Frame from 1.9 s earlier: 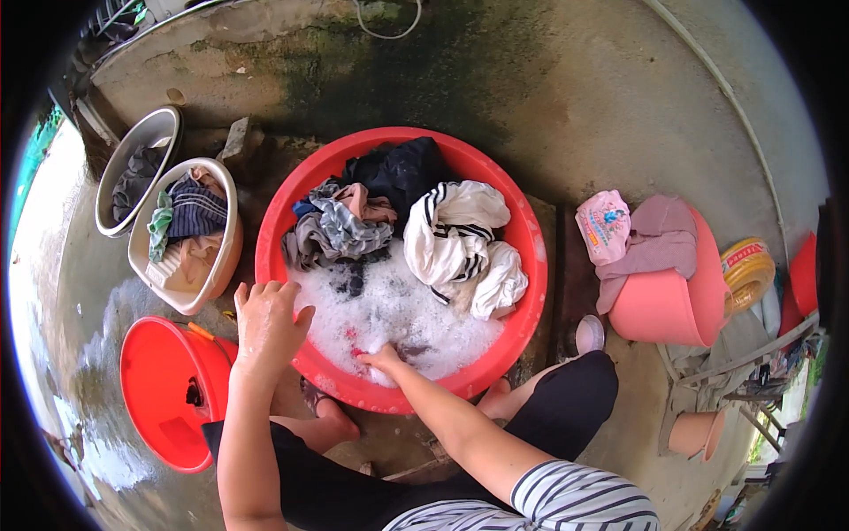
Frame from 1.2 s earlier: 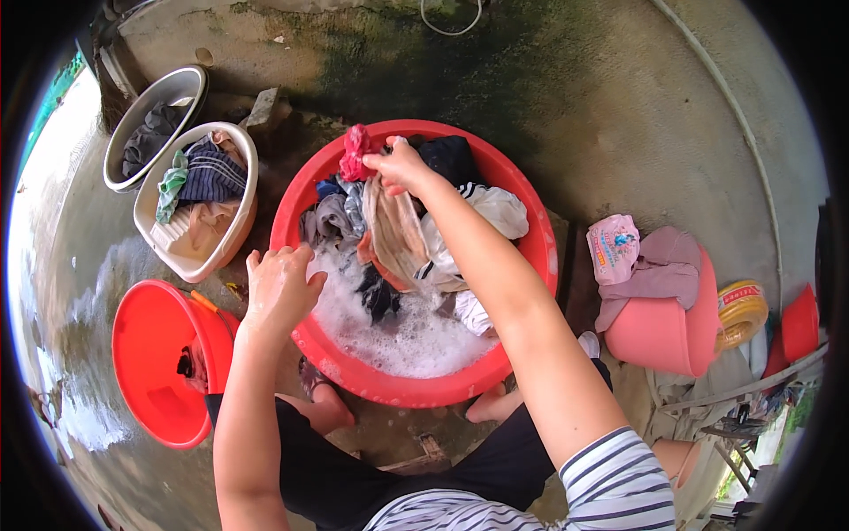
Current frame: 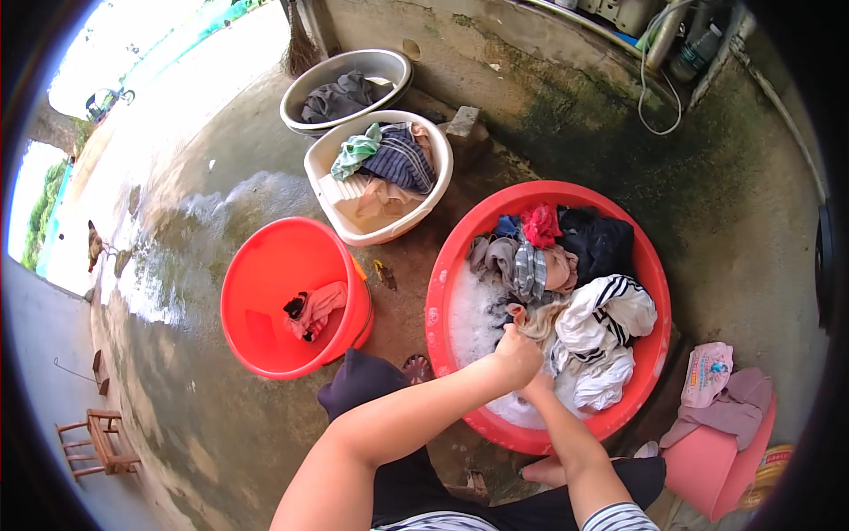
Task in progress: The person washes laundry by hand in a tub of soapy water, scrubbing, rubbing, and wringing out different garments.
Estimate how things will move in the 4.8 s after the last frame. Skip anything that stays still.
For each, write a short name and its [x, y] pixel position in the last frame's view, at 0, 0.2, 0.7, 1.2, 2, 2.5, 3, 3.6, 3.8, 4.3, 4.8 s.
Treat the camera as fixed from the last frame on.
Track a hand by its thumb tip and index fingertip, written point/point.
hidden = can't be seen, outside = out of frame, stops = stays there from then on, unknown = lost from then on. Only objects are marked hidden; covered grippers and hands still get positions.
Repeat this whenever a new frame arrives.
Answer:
beige and orange garment: [536, 320] [559, 346] [610, 302] [505, 351] [517, 376] [493, 367] [491, 362] [513, 371] [502, 358] [517, 363] [520, 380]
left hand: [522, 367]/[522, 362] [529, 361]/[529, 354] [579, 357]/[582, 319] [495, 373]/[483, 359] [523, 357]/[529, 356] [485, 347]/[478, 348] [497, 346]/[496, 356] [499, 353]/[490, 349] [484, 356]/[473, 351] [525, 365]/[528, 357] [515, 358]/[508, 359]
right hand: [524, 379]/[530, 377] [569, 348]/[569, 346] [642, 289]/[633, 279] [513, 387]/[535, 368] [503, 360]/[509, 357] [524, 385]/[543, 375] [470, 385]/[480, 370] [536, 378]/[549, 371] [494, 396]/[508, 380] [471, 374]/[483, 364] [543, 352]/[548, 357]

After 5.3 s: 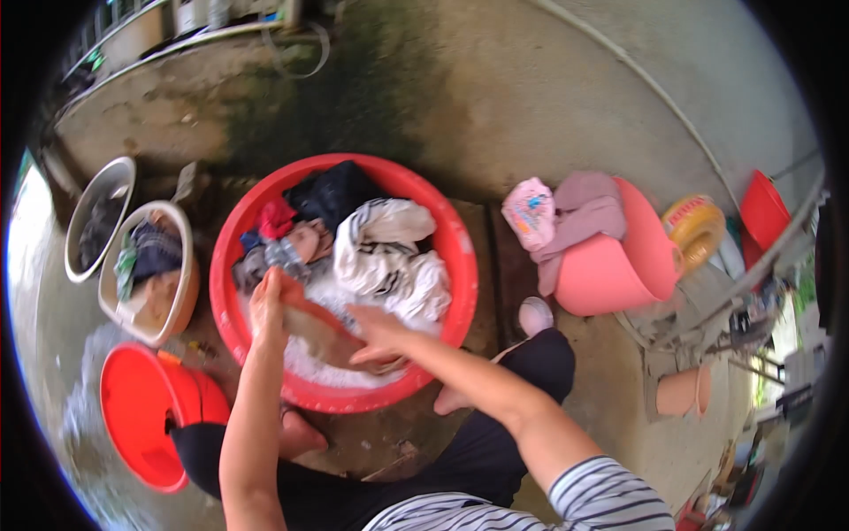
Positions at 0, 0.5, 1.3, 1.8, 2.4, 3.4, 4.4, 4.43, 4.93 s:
beige and orange garment: [322, 332] [308, 332] [318, 342] [278, 258] [300, 311] [342, 323] [317, 288] [312, 288] [301, 288]
left hand: [264, 276]/[273, 277] [244, 289]/[249, 282] [298, 316]/[299, 324] [262, 279]/[290, 277] [285, 276]/[290, 261] [349, 303]/[350, 298] [308, 291]/[310, 268] [286, 275]/[303, 264] [237, 249]/[249, 262]
right hand: [350, 362]/[344, 311] [339, 366]/[340, 350] [347, 338]/[346, 336] [275, 325]/[268, 318] [333, 321]/[309, 325] [336, 256]/[338, 231] [341, 250]/[335, 249] [339, 247]/[333, 245] [334, 246]/[335, 238]

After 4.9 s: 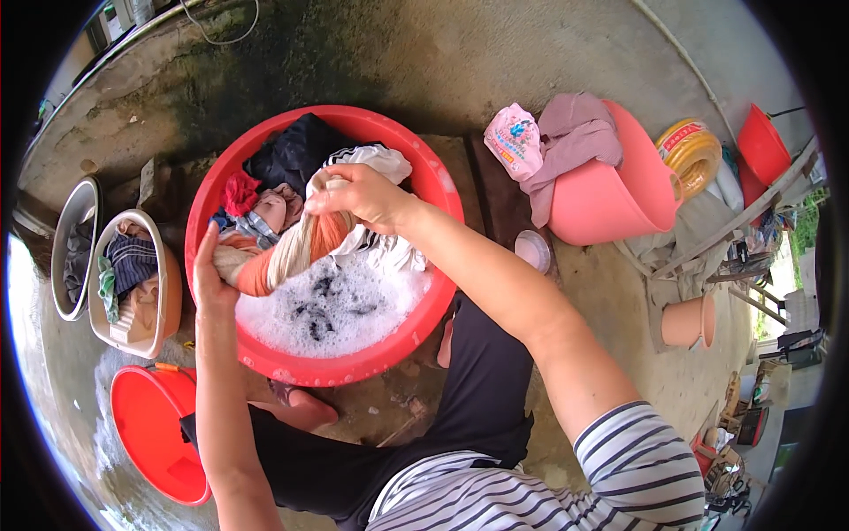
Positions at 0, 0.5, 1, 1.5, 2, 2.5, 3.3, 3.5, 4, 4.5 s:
beige and orange garment: [285, 255] [318, 261] [315, 257] [310, 252] [346, 289] [357, 274] [97, 391] [141, 455] hidden hidden
dark navy garment with white trim: [322, 303] [322, 303] [322, 303] [322, 303] [322, 303] [322, 303] [322, 303] [322, 303] [322, 303] [273, 295]
left hand: [213, 225]/[227, 236] [316, 257]/[321, 248] [270, 237]/[278, 245] [268, 245]/[260, 246] [400, 339]/[396, 337] [391, 320]/[391, 314] [49, 365]/[48, 376] [100, 422]/[91, 411] [278, 338]/[263, 320] [271, 325]/[272, 295]
right hand: [315, 203]/[315, 194] [324, 206]/[325, 201] [263, 331]/[266, 313] [325, 194]/[324, 201] [312, 250]/[317, 255] [322, 232]/[328, 237] [411, 262]/[409, 260] [416, 262]/[414, 261] [352, 325]/[347, 309] [291, 289]/[287, 292]

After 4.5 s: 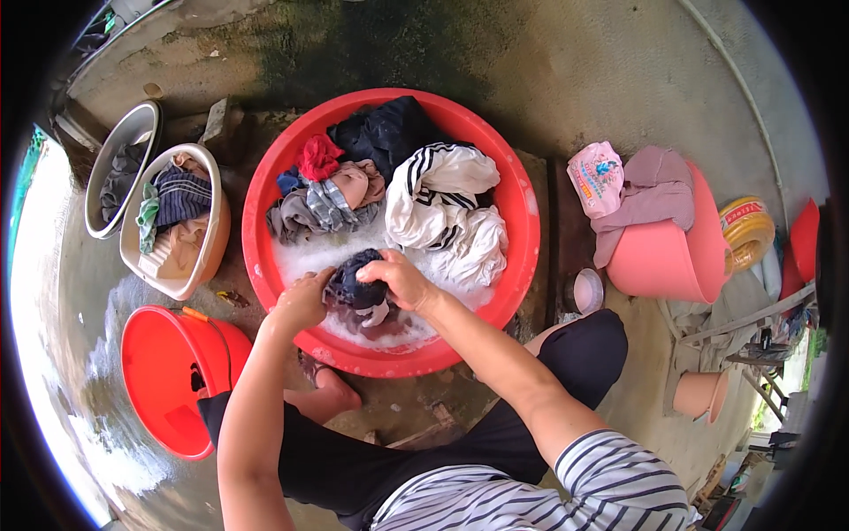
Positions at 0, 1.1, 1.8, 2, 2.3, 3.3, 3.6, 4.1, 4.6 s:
dark navy garment with white trim: [356, 283] [304, 197] stops
plain white garment: [479, 248] [479, 248] [443, 254] [421, 231] [438, 157] [363, 305] [371, 310] [378, 317] [390, 313]
taupe garment: hidden hidden [439, 305] [439, 305] [439, 305] [439, 305] [461, 237] [468, 227] [489, 178]
left hand: [322, 302]/[331, 271] [247, 188]/[243, 177] [364, 285]/[361, 242] [406, 274]/[392, 236] [364, 219]/[360, 206] [341, 376]/[343, 366] [379, 390]/[380, 378] [342, 333]/[340, 323] [335, 314]/[331, 296]
right hand: [363, 275]/[357, 276] [401, 193]/[407, 183] [429, 238]/[427, 245] [443, 187]/[427, 184] [632, 12]/[610, 19] [438, 298]/[454, 279] [453, 268]/[463, 260] [511, 199]/[510, 199] [488, 178]/[492, 171]

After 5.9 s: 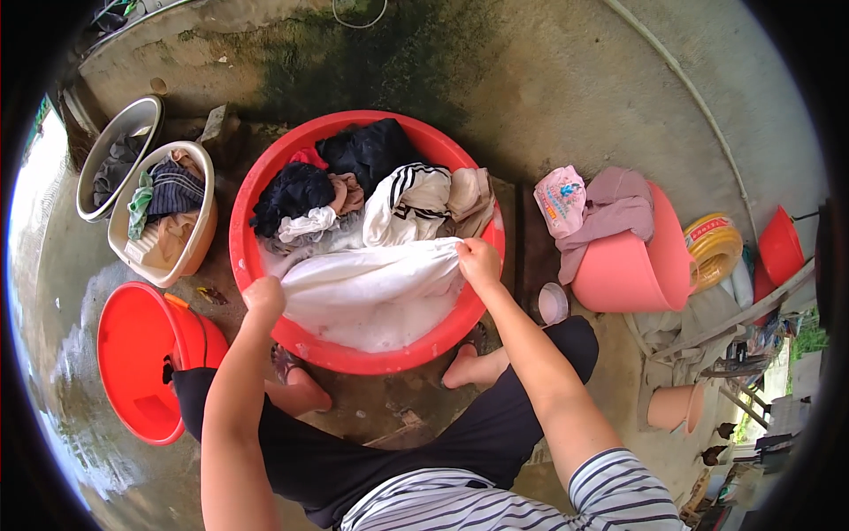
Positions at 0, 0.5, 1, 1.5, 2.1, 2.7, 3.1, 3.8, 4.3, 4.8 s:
plain white garment: [369, 279] [415, 254] [400, 212] [415, 252] [444, 232] [386, 258] [394, 258] [399, 267] [387, 257] [391, 256]
left hand: [279, 288]/[275, 288] [382, 263]/[379, 252] [310, 136]/[318, 138] [403, 268]/[408, 267] [398, 245]/[403, 228] [374, 283]/[377, 265] [342, 244]/[337, 233] [395, 266]/[395, 270] [379, 237]/[382, 248] [357, 231]/[360, 226]
right hand: [462, 242]/[464, 248] [477, 185]/[470, 191] [508, 202]/[505, 189] [439, 203]/[422, 211] [523, 186]/[509, 185] [401, 281]/[402, 259] [425, 230]/[435, 237] [426, 241]/[424, 230] [409, 259]/[407, 252] [432, 223]/[441, 233]

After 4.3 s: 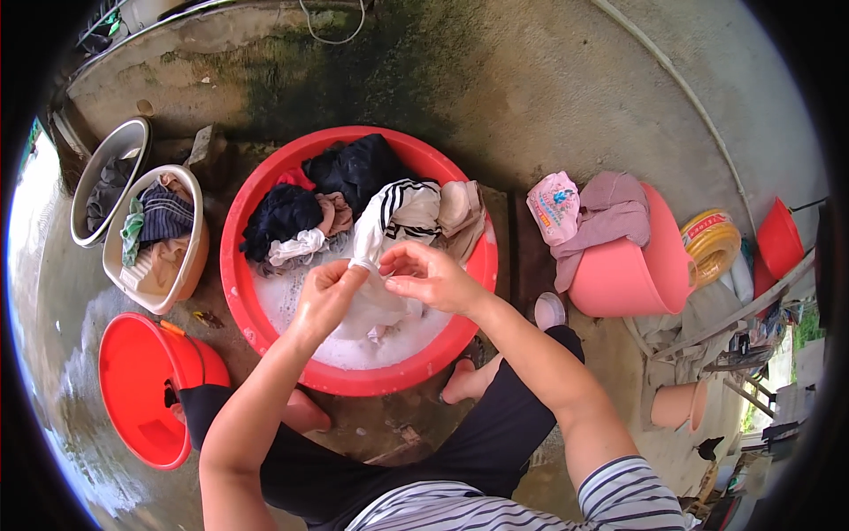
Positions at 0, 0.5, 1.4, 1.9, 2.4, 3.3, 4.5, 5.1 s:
plain white garment: [369, 285] [373, 284] [385, 287] [409, 280] [392, 283] [441, 286] [366, 292] [389, 319]
left hand: [359, 266]/[364, 276] [338, 260]/[341, 254] [382, 261]/[358, 246] [386, 304]/[386, 276] [407, 260]/[398, 253] [398, 298]/[402, 267] [366, 223]/[362, 229] [379, 334]/[380, 326]
right hand: [391, 287]/[389, 279] [413, 249]/[423, 258] [408, 243]/[408, 255] [453, 211]/[452, 232] [429, 273]/[434, 226] [493, 246]/[484, 238] [396, 260]/[390, 256] [403, 316]/[394, 318]

